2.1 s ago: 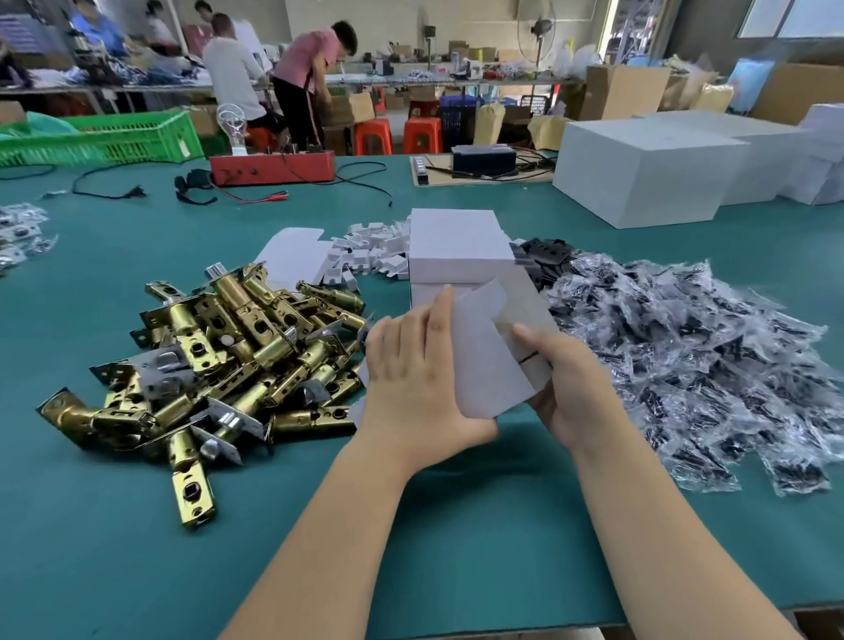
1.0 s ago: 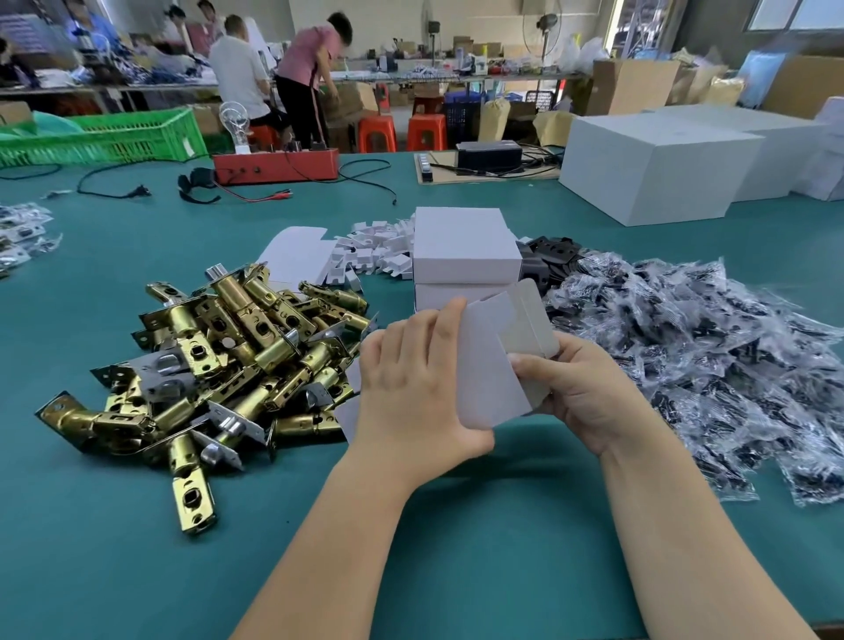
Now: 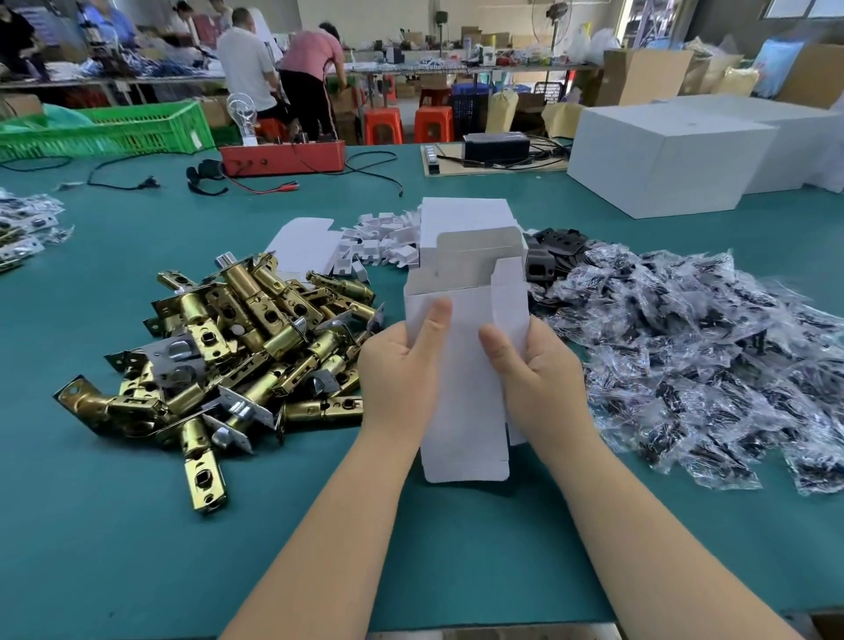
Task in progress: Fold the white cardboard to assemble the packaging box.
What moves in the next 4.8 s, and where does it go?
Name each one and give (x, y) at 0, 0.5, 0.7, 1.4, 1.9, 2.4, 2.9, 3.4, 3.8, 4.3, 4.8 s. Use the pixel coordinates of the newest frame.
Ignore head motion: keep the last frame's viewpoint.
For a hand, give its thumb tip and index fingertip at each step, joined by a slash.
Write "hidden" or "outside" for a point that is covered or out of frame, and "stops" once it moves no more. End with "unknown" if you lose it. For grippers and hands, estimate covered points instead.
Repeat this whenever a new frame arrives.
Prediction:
white cardboard box: (466, 356) (474, 374) (489, 371) (456, 337) (492, 369) (492, 383) (490, 408) (504, 430) (514, 438) (478, 300) (507, 321)
left hand: (453, 296)/(420, 369) (441, 302)/(420, 363) (476, 324)/(468, 382) (426, 294)/(407, 246) (461, 328)/(460, 269) (465, 323)/(476, 307) (440, 304)/(458, 316) (458, 345)/(480, 343) (464, 366)/(505, 320) (388, 296)/(360, 252) (422, 301)/(440, 266)
right hand: (482, 328)/(485, 338) (525, 311)/(539, 366) (556, 302)/(553, 358) (481, 339)/(473, 327) (510, 326)/(514, 275) (501, 330)/(507, 279) (494, 339)/(485, 328) (485, 354)/(491, 334) (484, 354)/(502, 340) (524, 318)/(515, 296) (532, 333)/(524, 300)

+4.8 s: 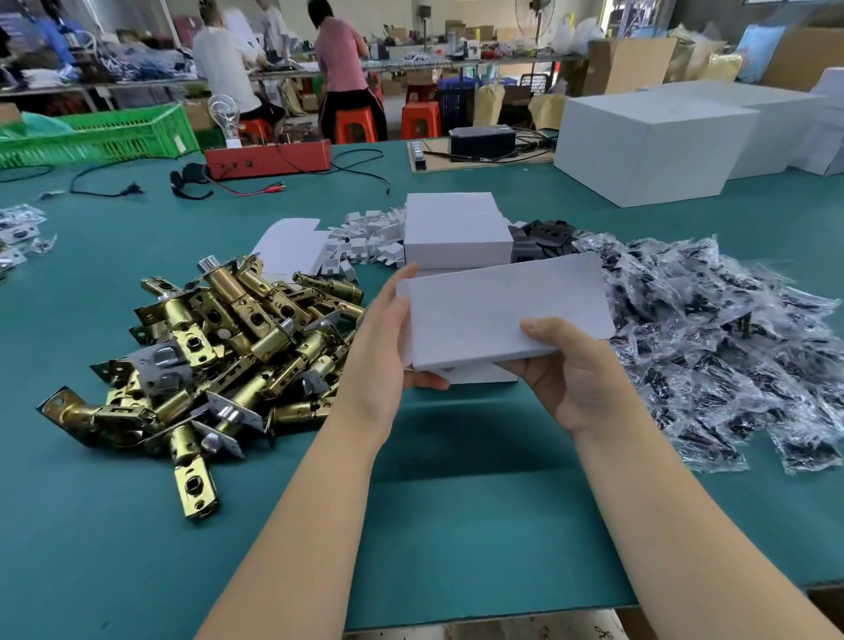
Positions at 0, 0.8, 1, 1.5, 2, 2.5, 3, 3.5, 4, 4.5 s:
white cardboard box: (494, 314) (492, 317) (489, 321) (488, 319) (500, 315) (498, 321) (490, 329) (495, 314) (487, 318) (464, 308)
left hand: (408, 297)/(425, 261) (392, 290)/(420, 266) (389, 295)/(410, 264) (441, 324)/(422, 278) (446, 321)/(468, 299) (447, 316)/(454, 280) (400, 289)/(433, 292) (450, 309)/(453, 292) (398, 314)/(435, 327) (378, 310)/(411, 277)
right hand: (520, 325)/(511, 292) (515, 330)/(506, 299) (512, 335)/(506, 300) (505, 335)/(499, 299) (534, 322)/(516, 296) (532, 322)/(512, 302) (520, 329)/(503, 303) (528, 316)/(511, 308) (564, 287)/(539, 275) (539, 298)/(516, 275)

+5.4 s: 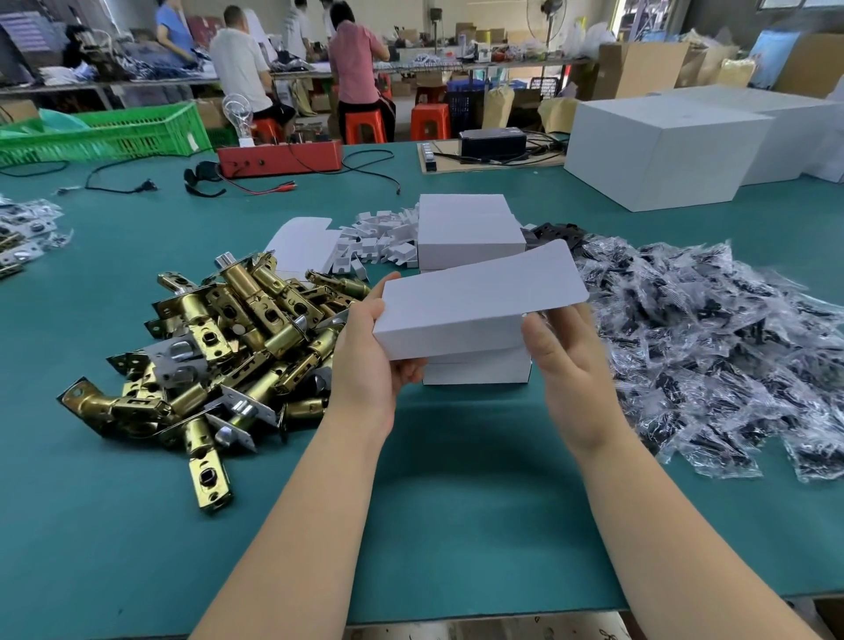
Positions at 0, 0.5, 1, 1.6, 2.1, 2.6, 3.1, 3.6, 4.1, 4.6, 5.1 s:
white cardboard box: (468, 310) (483, 317) (562, 338) (458, 365) (458, 367) (484, 353) (461, 357) (459, 356) (489, 363) (486, 365) (480, 364)
left hand: (381, 306)/(409, 274) (406, 303)/(447, 286) (498, 374)/(502, 334) (389, 267)/(452, 274) (411, 296)/(435, 289) (472, 359)/(479, 370) (450, 311)/(454, 330) (436, 295)/(468, 322) (372, 308)/(385, 296) (236, 356)/(236, 353) (258, 349)/(250, 333)
right hand: (522, 313)/(510, 271) (500, 334)/(535, 265) (576, 299)/(604, 245) (411, 371)/(458, 287) (413, 375)/(444, 315) (434, 371)/(488, 289) (416, 384)/(457, 293) (422, 384)/(466, 293) (457, 362)/(500, 289) (450, 364)/(490, 292) (449, 369)/(485, 296)

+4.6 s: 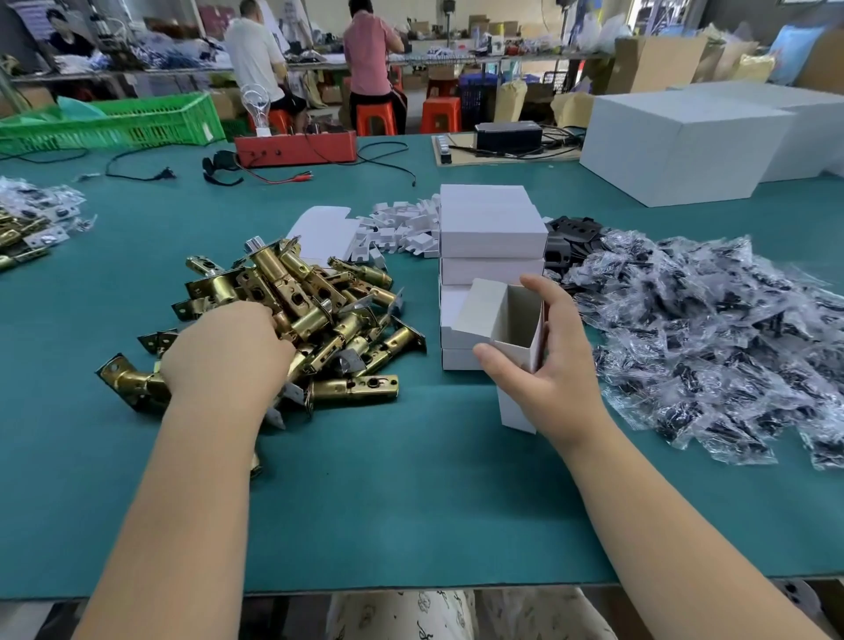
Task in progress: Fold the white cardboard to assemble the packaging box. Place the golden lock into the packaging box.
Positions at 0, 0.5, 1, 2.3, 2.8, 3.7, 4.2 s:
golden lock latch: (301, 329) (301, 329) (317, 320) (480, 269) (507, 285) (523, 339) (523, 339)
left hand: (266, 337)/(265, 335) (286, 332)/(278, 316) (309, 284)/(319, 269) (456, 200)/(460, 207) (510, 206)/(492, 212) (481, 260)/(485, 278) (396, 269)/(389, 253)
right hand: (477, 347)/(517, 278) (478, 351)/(513, 282) (474, 351)/(510, 279) (464, 356)/(526, 262) (469, 345)/(536, 259) (474, 340)/(528, 271) (503, 338)/(520, 281)

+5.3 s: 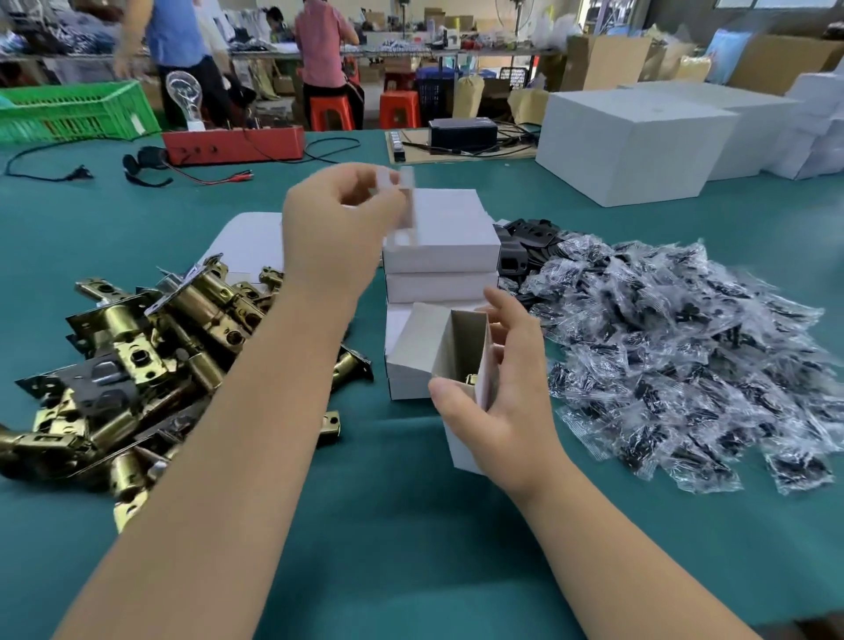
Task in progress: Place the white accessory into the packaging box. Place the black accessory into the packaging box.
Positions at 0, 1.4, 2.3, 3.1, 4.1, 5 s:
white cardboard box: (459, 376) (468, 394) (483, 394) (485, 392) (490, 406) (484, 404)
small white plastic accessory: (400, 206) (440, 324) (488, 371) (488, 371) hidden hidden
black strike plate: hidden hidden hidden (518, 255) (498, 292) (475, 336)
left hand: (400, 198)/(416, 193) (467, 322)/(458, 318) (532, 417)/(508, 338) (540, 406)/(495, 353) (482, 354)/(495, 350) (480, 367)/(459, 347)
right hand: (434, 378)/(475, 286) (436, 378)/(455, 314) (542, 278)/(521, 268) (509, 257)/(531, 258) (515, 260)/(509, 244) (491, 318)/(461, 320)

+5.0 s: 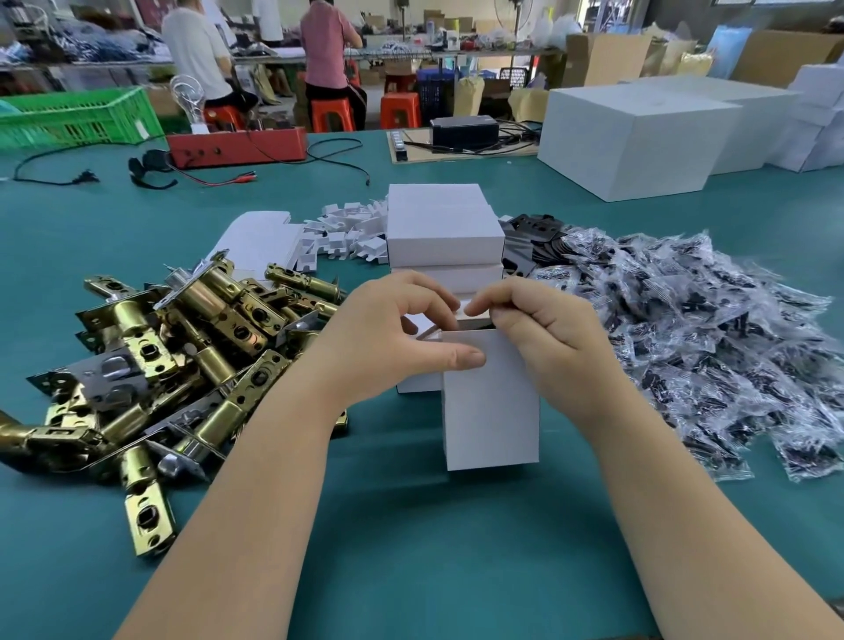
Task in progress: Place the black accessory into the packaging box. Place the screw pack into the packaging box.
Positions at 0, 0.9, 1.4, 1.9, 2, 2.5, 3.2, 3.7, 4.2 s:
white cardboard box: (491, 393) (501, 409) (500, 405) (502, 405) (503, 405) (505, 410) (502, 414) (500, 381) (510, 381)
golden lock latch: (473, 364) (473, 364) (473, 364) (473, 364) (473, 364) (473, 364) (476, 380) (476, 336) hidden
clear bag of screws: hidden hidden (584, 284) (530, 280) (516, 292) (440, 420) (431, 415) (431, 389) (509, 291)
left hand: (486, 357)/(465, 337) (474, 397)/(471, 374) (474, 387)/(468, 369) (475, 384)/(468, 369) (474, 384)/(467, 369) (476, 392)/(469, 375) (436, 395)/(441, 398) (425, 412)/(413, 414) (496, 323)/(487, 333)
right hand: (496, 309)/(466, 310) (536, 331)/(539, 308) (586, 277)/(578, 278) (545, 277)/(543, 265) (551, 278)/(541, 259) (466, 331)/(463, 289) (514, 359)/(480, 330) (523, 307)/(500, 280) (528, 307)/(485, 301)

